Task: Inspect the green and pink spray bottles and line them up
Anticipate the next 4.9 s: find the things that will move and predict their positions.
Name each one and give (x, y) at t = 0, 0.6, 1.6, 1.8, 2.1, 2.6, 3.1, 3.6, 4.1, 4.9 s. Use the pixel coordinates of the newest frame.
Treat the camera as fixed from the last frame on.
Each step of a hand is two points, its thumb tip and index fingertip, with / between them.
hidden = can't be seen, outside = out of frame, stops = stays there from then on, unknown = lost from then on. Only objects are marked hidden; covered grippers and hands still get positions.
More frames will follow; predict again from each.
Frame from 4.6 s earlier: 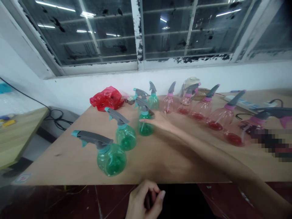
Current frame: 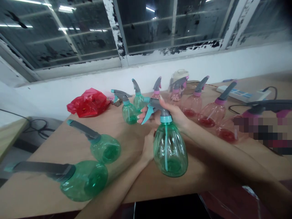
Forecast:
green spray bottle: (169, 143) (173, 140) (119, 126) stops
green spray bottle: (129, 110) (129, 110) (129, 110) (129, 110) (129, 110) (129, 110) (130, 111) (156, 118) (169, 128) (167, 134)
right hand: (158, 98)/(143, 108) (159, 94)/(152, 106) (97, 120)/(99, 111) (101, 124)/(102, 111) (114, 127)/(112, 108) (118, 128)/(117, 115) (124, 112)/(129, 105) (152, 120)/(156, 114) (173, 116)/(169, 115) (155, 101)/(151, 104)

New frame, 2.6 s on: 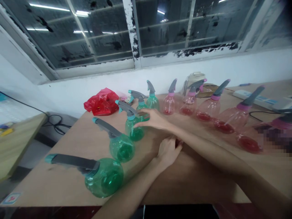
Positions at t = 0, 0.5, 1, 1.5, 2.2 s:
green spray bottle: (142, 106) (144, 111) (174, 119) (191, 131) (193, 136)
left hand: (181, 143)/(180, 145) (181, 143)/(182, 144) (180, 135)/(177, 135) (197, 146)/(181, 129) (165, 124)/(172, 132)
right hand: (136, 127)/(134, 114) (139, 111)/(144, 105) (170, 120)/(172, 115) (195, 118)/(188, 117) (179, 101)/(174, 104)

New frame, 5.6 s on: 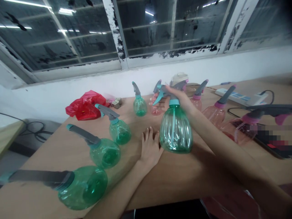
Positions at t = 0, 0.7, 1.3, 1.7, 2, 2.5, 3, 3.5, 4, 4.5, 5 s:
green spray bottle: (175, 125) (149, 119) (134, 115) (131, 116) (130, 114) stops
green spray bottle: (139, 103) (139, 103) (139, 103) (139, 103) (139, 103) (136, 101) (131, 70) (173, 140) (177, 142) (185, 150) (193, 156)
left hand: (162, 143)/(158, 133) (166, 145)/(161, 137) (167, 150)/(165, 144) (167, 149)/(164, 144) (167, 149)/(164, 143) (166, 148)/(164, 143) (166, 144)/(164, 136) (156, 129)/(166, 131) (173, 139)/(172, 136) (180, 149)/(179, 144) (162, 137)/(170, 140)

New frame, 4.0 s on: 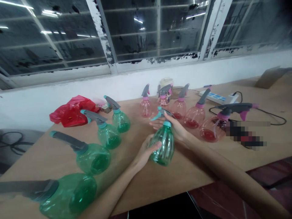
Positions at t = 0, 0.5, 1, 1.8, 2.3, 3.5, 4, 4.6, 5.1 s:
green spray bottle: (162, 142) (169, 148) (176, 153) (177, 156) (175, 154) stops
left hand: (159, 140)/(160, 137) (166, 148)/(166, 144) (151, 139)/(158, 141) (152, 138)/(158, 140) (152, 139)/(158, 143) (152, 139)/(158, 144) (152, 139)/(158, 145) (153, 140)/(159, 148) (154, 140)/(161, 146)
right hand: (163, 113)/(156, 118) (165, 126)/(159, 116) (167, 115)/(163, 125) (165, 118)/(159, 128) (168, 115)/(158, 124) (168, 115)/(157, 124) (167, 117)/(162, 126) (167, 115)/(158, 123) (171, 114)/(162, 122)

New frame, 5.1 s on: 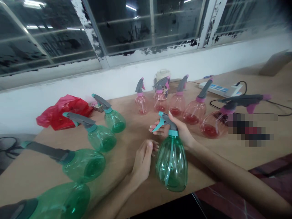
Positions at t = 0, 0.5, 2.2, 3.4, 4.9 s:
green spray bottle: (172, 158) (166, 148) (142, 129) (124, 107) (124, 107)
pink spray bottle: (141, 101) (141, 101) (141, 101) (142, 102) (146, 142)
left hand: (150, 142)/(158, 148) (173, 168)/(160, 138) (151, 140)/(134, 127) (149, 147)/(149, 146) (143, 138)/(133, 125)
right hand: (168, 113)/(158, 123) (156, 126)/(149, 123) (147, 114)/(144, 114) (123, 115)/(134, 110) (144, 141)/(148, 133)

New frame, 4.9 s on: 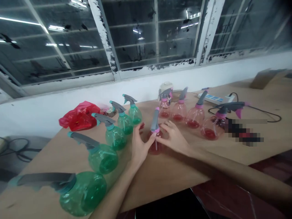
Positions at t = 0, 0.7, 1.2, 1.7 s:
pink spray bottle: (156, 137) (149, 148) (151, 148) (151, 150)
left hand: (154, 134)/(144, 124) (148, 132)/(145, 125) (142, 126)/(144, 125) (142, 127)/(145, 124)
right hand: (154, 137)/(156, 132) (166, 162)/(163, 140) (211, 129)/(225, 119) unknown

